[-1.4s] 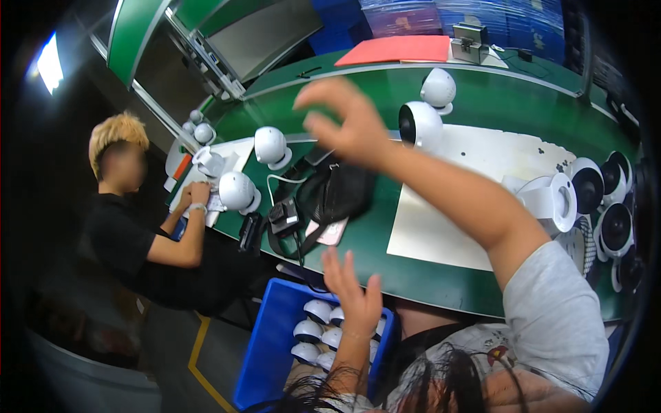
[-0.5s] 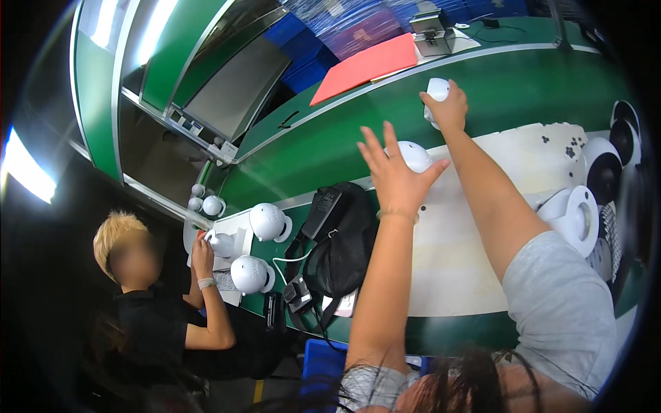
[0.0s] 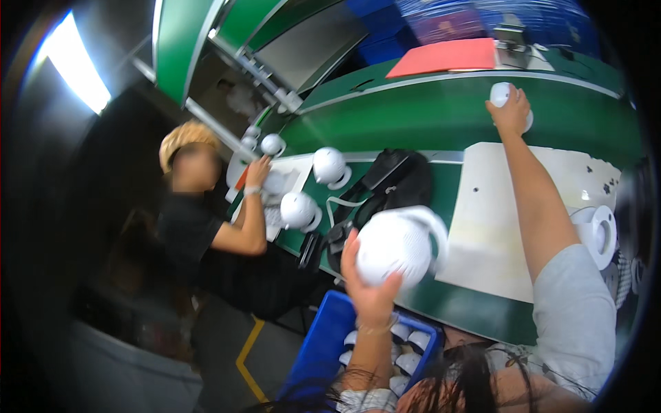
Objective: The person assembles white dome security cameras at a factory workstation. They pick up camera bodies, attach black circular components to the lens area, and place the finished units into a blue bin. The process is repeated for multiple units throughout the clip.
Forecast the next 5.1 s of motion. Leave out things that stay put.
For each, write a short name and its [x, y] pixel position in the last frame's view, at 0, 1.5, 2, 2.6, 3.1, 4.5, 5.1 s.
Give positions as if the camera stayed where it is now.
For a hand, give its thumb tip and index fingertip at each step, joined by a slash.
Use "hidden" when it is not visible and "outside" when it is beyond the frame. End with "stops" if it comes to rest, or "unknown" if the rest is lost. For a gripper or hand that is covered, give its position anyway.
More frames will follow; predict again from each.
white dome camera: [398, 248] [346, 382] [334, 380] [326, 378] [326, 378] hidden hidden
white dome camera: [507, 103] [365, 338] [367, 339] [353, 379] [332, 404] hidden hidden
sheet of black adhesive dots: [621, 279] [621, 279] [621, 279] [621, 279] [621, 279] [621, 279] [606, 291]
left hand: [400, 274]/[353, 242] [351, 377]/[332, 379] [346, 370]/[326, 377] [343, 393]/[335, 388] [318, 397]/[318, 402] [515, 307]/[505, 279] [593, 327]/[600, 300]
right hand: [486, 101]/[507, 83] [363, 328]/[354, 306] [368, 345]/[353, 314] [384, 331]/[358, 317] [385, 295]/[373, 279] [543, 368]/[544, 354] [601, 303]/[609, 256]

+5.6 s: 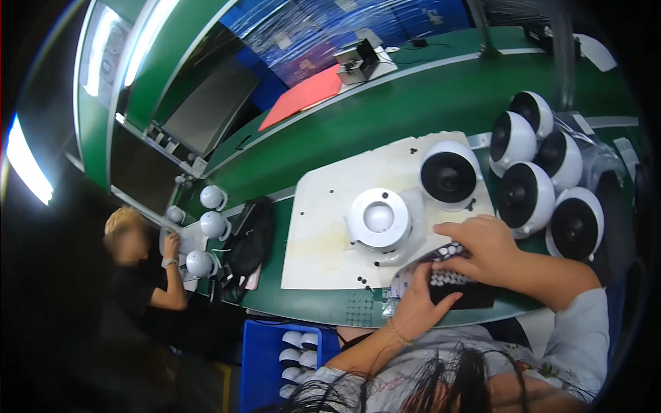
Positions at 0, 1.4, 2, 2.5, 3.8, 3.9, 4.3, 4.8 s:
sheet of black adhesive dots: [442, 275] [290, 321] [345, 281] [360, 263] [355, 265] [355, 266] [366, 273] [383, 274]
left hand: [458, 295]/[435, 260] [288, 317]/[270, 291] [349, 285]/[346, 284] [354, 273]/[352, 272] [368, 287]/[361, 288] [369, 288]/[362, 288] [374, 288]/[368, 282] [382, 291]/[378, 281]
right hand: [447, 269]/[437, 229] [339, 304]/[339, 283] [397, 278]/[395, 263] [403, 262]/[393, 239] [389, 278]/[376, 262] [387, 285]/[373, 268] [393, 263]/[375, 237] [380, 207]/[355, 172]

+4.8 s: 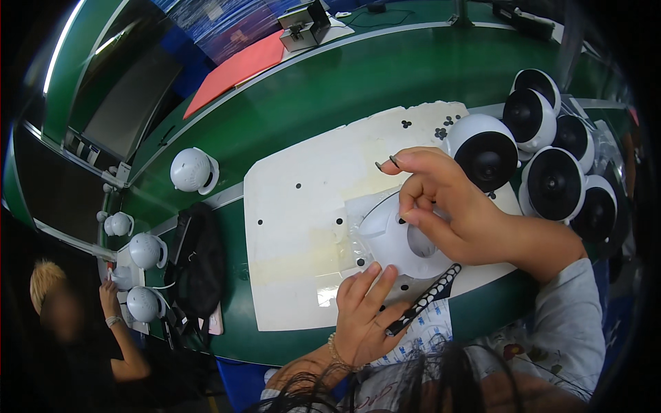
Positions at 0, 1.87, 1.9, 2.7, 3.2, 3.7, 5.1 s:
white dome camera: [403, 235] [399, 230] [399, 230] [406, 231] [404, 231] [401, 234] [403, 72]
sheet of black adhesive dots: [423, 303] [418, 305] [418, 306] [418, 300] [415, 300] [411, 300] [396, 309]
left hand: [406, 313]/[403, 304] [401, 308]/[403, 295] [401, 308]/[403, 296] [397, 307]/[398, 297] [395, 307]/[396, 298] [395, 311]/[394, 299] [391, 308]/[381, 301]
right hand: [416, 211]/[394, 161] [433, 267]/[411, 229] [433, 267]/[410, 229] [454, 252]/[447, 245] [450, 255]/[444, 248] [447, 261]/[442, 251] [383, 104]/[386, 101]

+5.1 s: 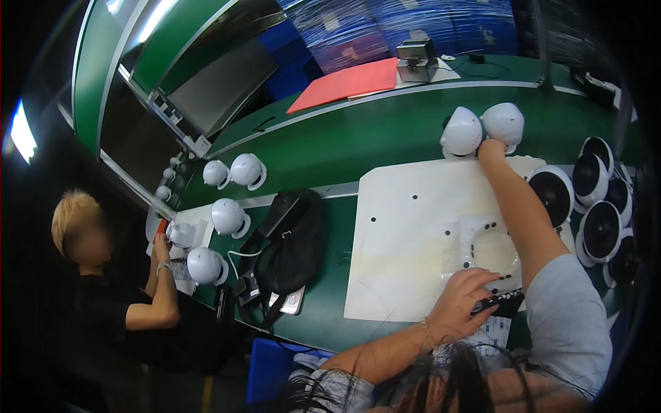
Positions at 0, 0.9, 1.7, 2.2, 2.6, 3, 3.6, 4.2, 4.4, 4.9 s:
white dome camera: [502, 126] [616, 142] stops
white dome camera: [462, 132] [459, 137] [534, 228] [534, 228] [534, 228] [528, 233] stops
sheet of black adhesive dots: [498, 306] [501, 306] [513, 304] [511, 304] [505, 313] [515, 289] [512, 299] [511, 304] stops
left hand: [492, 306]/[490, 296] [489, 307]/[493, 290] [506, 301]/[507, 291] [498, 304]/[508, 289] [496, 312]/[510, 290] [495, 300]/[501, 288] [492, 308]/[497, 299] stops
right hand: [486, 149]/[488, 148] [463, 123]/[465, 124] [534, 298]/[537, 280] [531, 301]/[528, 279] [527, 316]/[531, 303] [544, 222]/[548, 175] [542, 225]/[540, 177] [532, 228]/[530, 183] [528, 229]/[523, 188] [526, 231]/[529, 186]

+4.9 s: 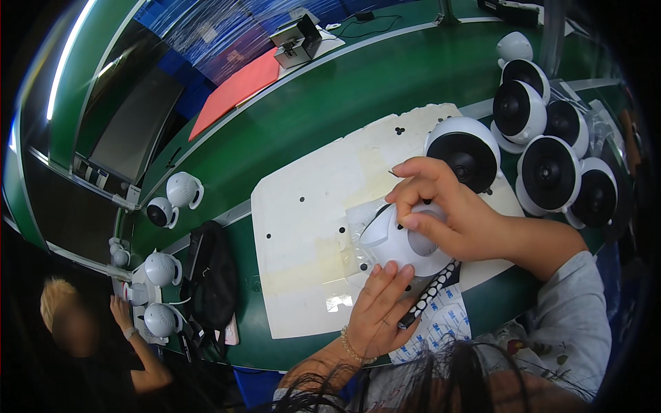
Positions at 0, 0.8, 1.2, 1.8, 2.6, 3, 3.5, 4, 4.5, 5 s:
white dome camera: [403, 240] [405, 231] [405, 232] [409, 228] [408, 230] [408, 233] [400, 231] [360, 80] [396, 77] [396, 77]
white dome camera: [184, 190] [184, 190] [184, 190] [184, 190] [184, 190] [184, 190] [184, 190] [184, 190] [184, 190] [248, 140]
sheet of black adhesive dots: [430, 297] [429, 297] [427, 298] [427, 318] [430, 288] [430, 290] [421, 292] [440, 297] [439, 305] [435, 305]
right hand: [413, 223]/[397, 168] [435, 266]/[433, 259] [435, 270]/[432, 260] [421, 315]/[416, 310] [456, 241]/[452, 234] [456, 251]/[453, 239] [432, 238]/[423, 223] [350, 118]/[349, 113] [313, 159]/[312, 148] [287, 141]/[288, 129]

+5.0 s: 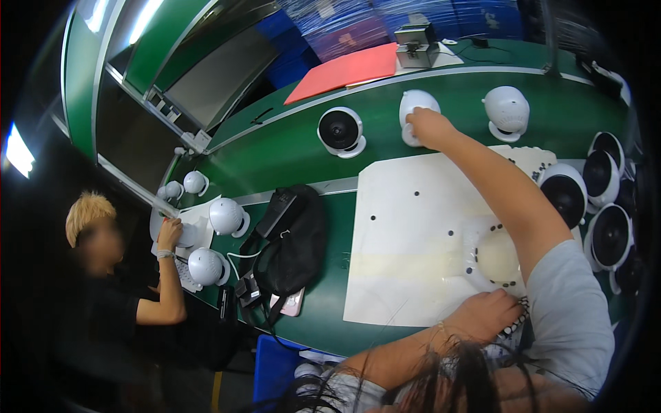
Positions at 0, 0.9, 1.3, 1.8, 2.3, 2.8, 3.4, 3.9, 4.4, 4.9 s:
white dome camera: [418, 115] [522, 246] [522, 246] [522, 246] [522, 246] [522, 249] [525, 246] [521, 247] stops
sheet of black adhesive dots: [514, 319] [506, 300] [504, 313] [504, 308] [506, 315] [512, 311] stops
left hand: [495, 326]/[514, 313] [490, 311]/[487, 297] [486, 313]/[488, 304] [488, 312]/[489, 302] [493, 318]/[497, 306] [489, 320]/[496, 311] [493, 315]/[497, 301] [496, 318]/[497, 307] [496, 318]/[498, 306] [495, 314]/[498, 301]
right hand: [411, 134]/[413, 123] [551, 279]/[557, 238] [530, 310]/[530, 299] [530, 323]/[526, 320] [540, 289]/[553, 267] [547, 229]/[549, 180] [548, 236]/[553, 201] [532, 234]/[531, 185] [532, 236]/[534, 189] [530, 254]/[528, 231]

